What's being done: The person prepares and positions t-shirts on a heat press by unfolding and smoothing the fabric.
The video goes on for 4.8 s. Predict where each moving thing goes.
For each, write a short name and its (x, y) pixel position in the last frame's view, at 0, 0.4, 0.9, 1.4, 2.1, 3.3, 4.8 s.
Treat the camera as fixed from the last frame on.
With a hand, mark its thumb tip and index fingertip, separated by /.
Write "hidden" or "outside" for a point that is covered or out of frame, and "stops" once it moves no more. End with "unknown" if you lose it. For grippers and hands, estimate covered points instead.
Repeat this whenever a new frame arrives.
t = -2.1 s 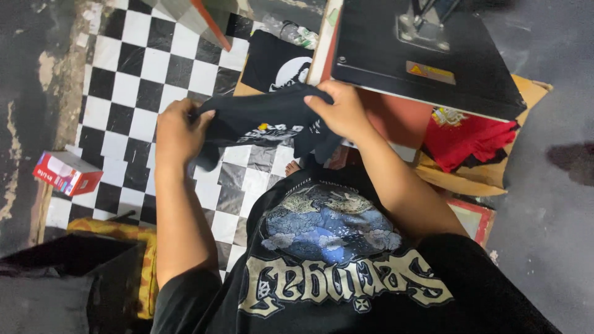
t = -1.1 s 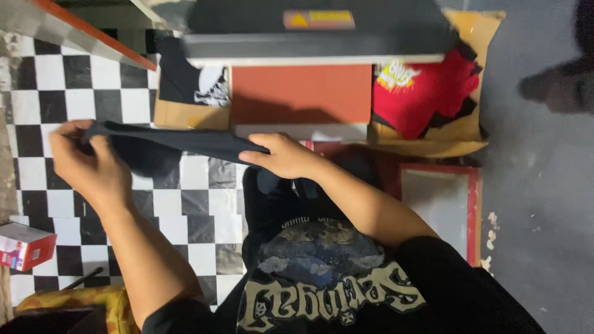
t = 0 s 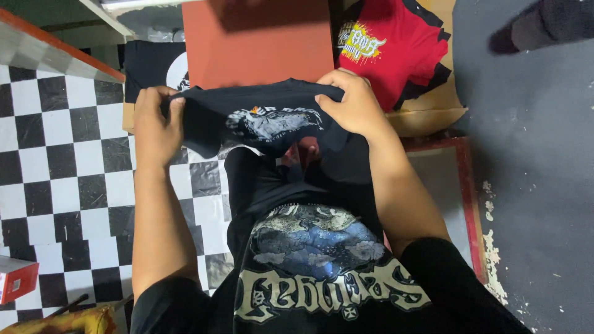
black "Forever Green" printed t-shirt: (269, 121) (272, 134) (275, 94) (276, 96) (276, 98) (276, 100) (272, 109)
left hand: (181, 100)/(176, 98) (185, 120)/(180, 114) (257, 107)/(251, 84) (256, 114)/(245, 86) (255, 118)/(244, 88) (211, 103)/(197, 103) (200, 109)/(192, 113)
right hand: (319, 101)/(316, 86) (339, 116)/(334, 108) (297, 105)/(296, 77) (297, 106)/(300, 76) (299, 110)/(301, 77) (332, 90)/(346, 87) (339, 96)/(346, 95)

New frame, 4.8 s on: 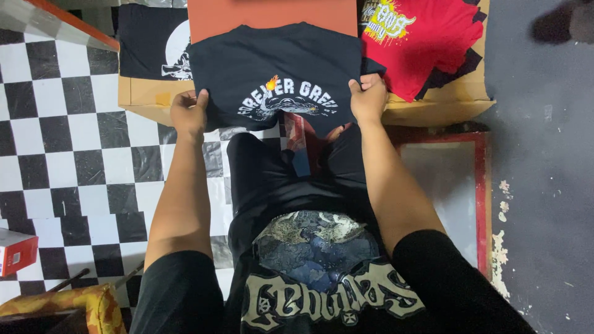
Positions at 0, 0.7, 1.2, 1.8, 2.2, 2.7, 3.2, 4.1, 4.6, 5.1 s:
black "Forever Green" printed t-shirt: (280, 93) (280, 85) (278, 69) (278, 74) (278, 76) (276, 77) (278, 93) (273, 71) (276, 55) (278, 57)
left hand: (204, 90)/(195, 94) (174, 62)/(174, 67) (205, 72)/(185, 61) (181, 79)/(180, 90) (193, 81)/(183, 85) (206, 79)/(190, 84) (207, 102)/(198, 109) (167, 37)/(160, 26) (210, 72)/(187, 69) (184, 70)/(185, 76)
right hand: (353, 81)/(361, 80) (374, 49)/(379, 51) (335, 62)/(343, 39) (357, 56)/(360, 54) (354, 62)/(361, 59) (341, 63)/(354, 61) (343, 90)/(356, 88) (369, 8)/(372, 4) (338, 54)/(360, 45) (361, 47)/(367, 50)

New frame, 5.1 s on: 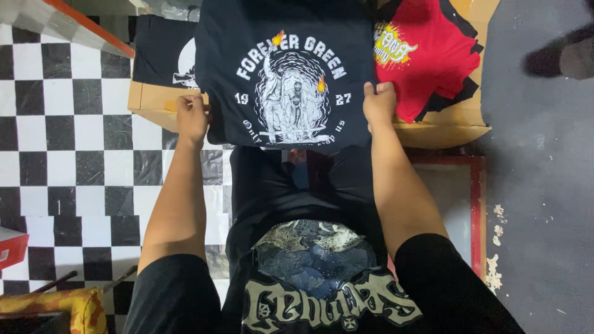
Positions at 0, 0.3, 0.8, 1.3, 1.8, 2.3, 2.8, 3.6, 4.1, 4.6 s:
black "Forever Green" printed t-shirt: (290, 88) (290, 90) (291, 87) (291, 96) (291, 99) (290, 88) (292, 93) (292, 94) (293, 103) (296, 89)
left hand: (196, 95)/(197, 100) (204, 92)/(201, 97) (220, 104)/(204, 107) (220, 117)/(205, 117) (211, 102)/(201, 107) (195, 83)/(187, 85) (206, 76)/(200, 86) (208, 74)/(203, 72) (207, 62)/(206, 67) (224, 48)/(188, 24)
right hand: (370, 84)/(376, 87) (372, 86)/(380, 87) (355, 96)/(374, 93) (354, 110)/(373, 104) (361, 97)/(380, 98) (371, 72)/(391, 69) (363, 69)/(380, 74) (362, 63)/(369, 63) (372, 59)/(372, 62) (365, 44)/(389, 21)

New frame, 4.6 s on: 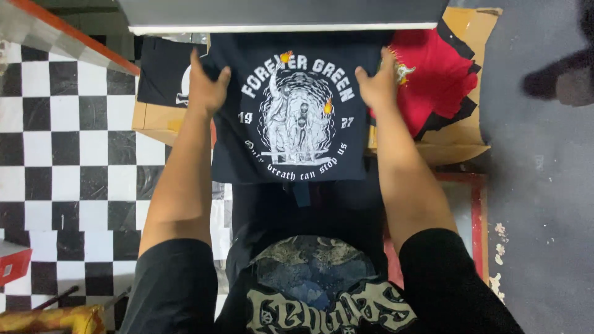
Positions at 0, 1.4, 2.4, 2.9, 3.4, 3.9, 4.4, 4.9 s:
black "Forever Green" printed t-shirt: (295, 111) (293, 117) (291, 128) (295, 80) (294, 98) (293, 96) (289, 98) (287, 100)
left hand: (227, 72)/(193, 50) (223, 121)/(209, 119) (183, 109)/(180, 89) (218, 78)/(203, 69) (216, 117)/(210, 122) (217, 127)/(209, 132) (207, 132)/(205, 140) (205, 145)/(204, 151)
right hand: (361, 70)/(384, 49) (349, 111)/(364, 105) (382, 94)/(372, 75) (364, 72)/(375, 67) (356, 110)/(367, 107) (352, 120)/(372, 116) (337, 132)/(352, 123) (351, 135)/(360, 139)

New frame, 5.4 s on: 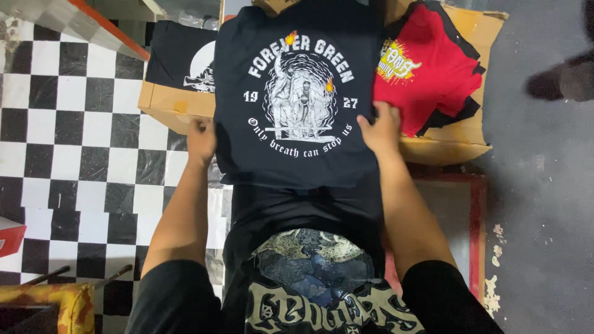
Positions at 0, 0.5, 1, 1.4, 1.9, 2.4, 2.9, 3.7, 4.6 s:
black "Forever Green" printed t-shirt: (299, 97) (303, 99) (299, 96) (300, 96) (299, 96) (296, 102) (297, 108) (295, 105) (295, 68)
left hand: (211, 119)/(207, 120) (225, 56)/(212, 65) (195, 49)/(198, 53) (195, 39)/(195, 38) (228, 80)/(208, 76) (217, 112)/(209, 118) (227, 138)/(210, 133) (259, 175)/(242, 137) (246, 145)/(245, 112)
right hand: (358, 119)/(374, 104) (329, 107)/(336, 91) (324, 107)/(332, 88) (325, 107)/(332, 88) (323, 106)/(330, 90) (322, 133)/(331, 111) (316, 160)/(323, 130) (319, 179)/(313, 138) (319, 150)/(315, 111)

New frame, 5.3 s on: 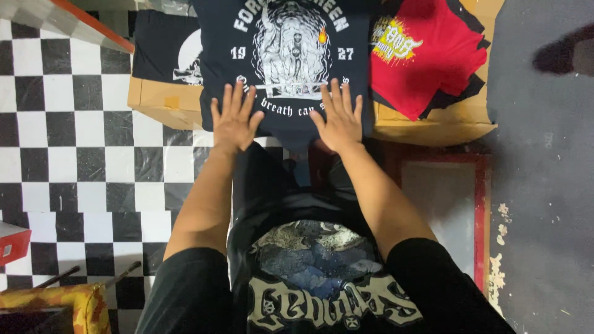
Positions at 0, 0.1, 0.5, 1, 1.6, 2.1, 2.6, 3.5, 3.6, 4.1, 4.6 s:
black "Forever Green" printed t-shirt: (291, 53) (291, 50) (290, 50) (290, 50) (292, 49) (298, 43) (304, 41) (312, 48) (310, 46) (304, 47) (296, 44)
left hand: (260, 113)/(252, 88) (254, 109)/(244, 86) (213, 105)/(194, 92) (200, 109)/(198, 114) (234, 117)/(220, 112) (286, 102)/(274, 97) (301, 98)/(290, 92) (297, 98)/(285, 90) (277, 97)/(264, 95) (225, 113)/(221, 117) (219, 109)/(208, 109)
right hand: (313, 112)/(325, 87) (318, 110)/(330, 86) (343, 101)/(335, 92) (347, 99)/(365, 89) (347, 97)/(348, 93) (344, 102)/(344, 91) (334, 106)/(336, 93) (310, 111)/(301, 102) (311, 109)/(305, 99) (317, 98)/(323, 80) (301, 95)/(309, 76)

